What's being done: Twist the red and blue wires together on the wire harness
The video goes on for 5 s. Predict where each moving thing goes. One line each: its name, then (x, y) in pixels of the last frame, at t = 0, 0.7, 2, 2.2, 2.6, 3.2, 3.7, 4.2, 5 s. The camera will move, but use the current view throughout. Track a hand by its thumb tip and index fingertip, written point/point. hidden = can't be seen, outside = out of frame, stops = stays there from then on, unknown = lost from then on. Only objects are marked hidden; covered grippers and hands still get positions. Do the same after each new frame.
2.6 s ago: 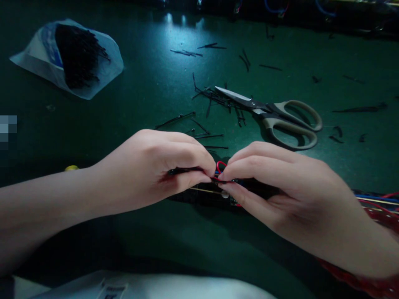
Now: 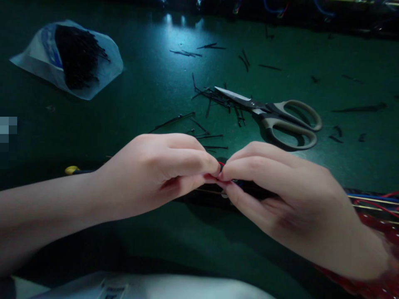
left hand: (204, 168)/(215, 177) (201, 169)/(217, 183) (203, 171)/(217, 181) (203, 173)/(216, 185) (202, 172)/(215, 181) (204, 176)/(215, 184) (204, 170)/(216, 183) (206, 169)/(214, 177) (199, 162)/(209, 169)
right hand: (224, 174)/(219, 185) (231, 179)/(221, 196) (229, 180)/(220, 193) (225, 182)/(219, 197) (226, 181)/(219, 195) (223, 184)/(219, 197) (223, 183)/(219, 194) (222, 177)/(221, 186) (224, 177)/(217, 178)

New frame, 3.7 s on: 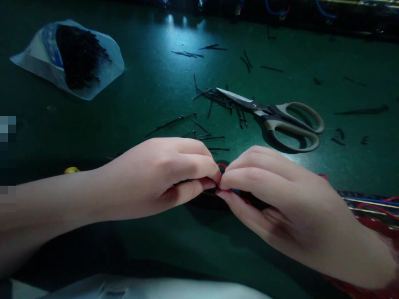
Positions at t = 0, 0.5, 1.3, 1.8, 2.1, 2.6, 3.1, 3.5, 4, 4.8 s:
left hand: (206, 173)/(218, 186) (208, 171)/(216, 180) (201, 164)/(211, 172) (202, 163)/(208, 170) (201, 163)/(207, 171) (200, 167)/(211, 177) (209, 171)/(214, 185) (204, 172)/(206, 181) (203, 172)/(208, 181) (197, 161)/(207, 171)
right hand: (225, 186)/(221, 197) (223, 180)/(223, 189) (226, 180)/(219, 181) (226, 173)/(223, 180) (229, 176)/(225, 181) (225, 180)/(220, 188) (226, 182)/(225, 195) (228, 177)/(228, 189) (225, 182)/(222, 186) (228, 182)/(219, 184)

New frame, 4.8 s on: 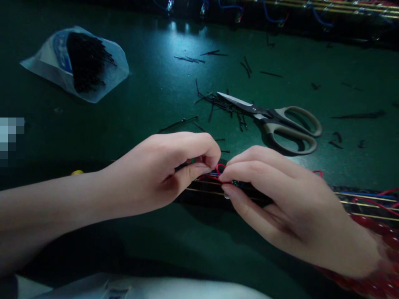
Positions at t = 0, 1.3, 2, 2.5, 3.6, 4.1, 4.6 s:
left hand: (198, 162)/(208, 172) (201, 167)/(207, 176) (197, 160)/(204, 173) (199, 165)/(203, 170) (204, 164)/(206, 174) (204, 166)/(213, 168) (205, 170)/(227, 138)
right hand: (228, 183)/(219, 185) (232, 175)/(220, 178) (232, 175)/(218, 175) (231, 178)/(218, 184) (227, 181)/(212, 184) (227, 181)/(212, 181) (227, 180)/(212, 181)

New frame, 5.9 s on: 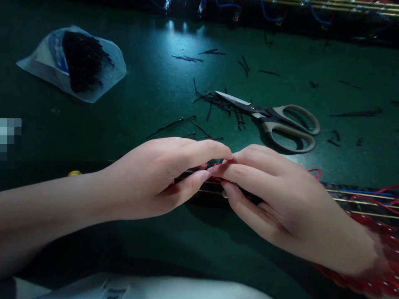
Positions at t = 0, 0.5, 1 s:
right hand: (226, 180)/(218, 186) (225, 181)/(217, 187) (227, 184)/(225, 193)

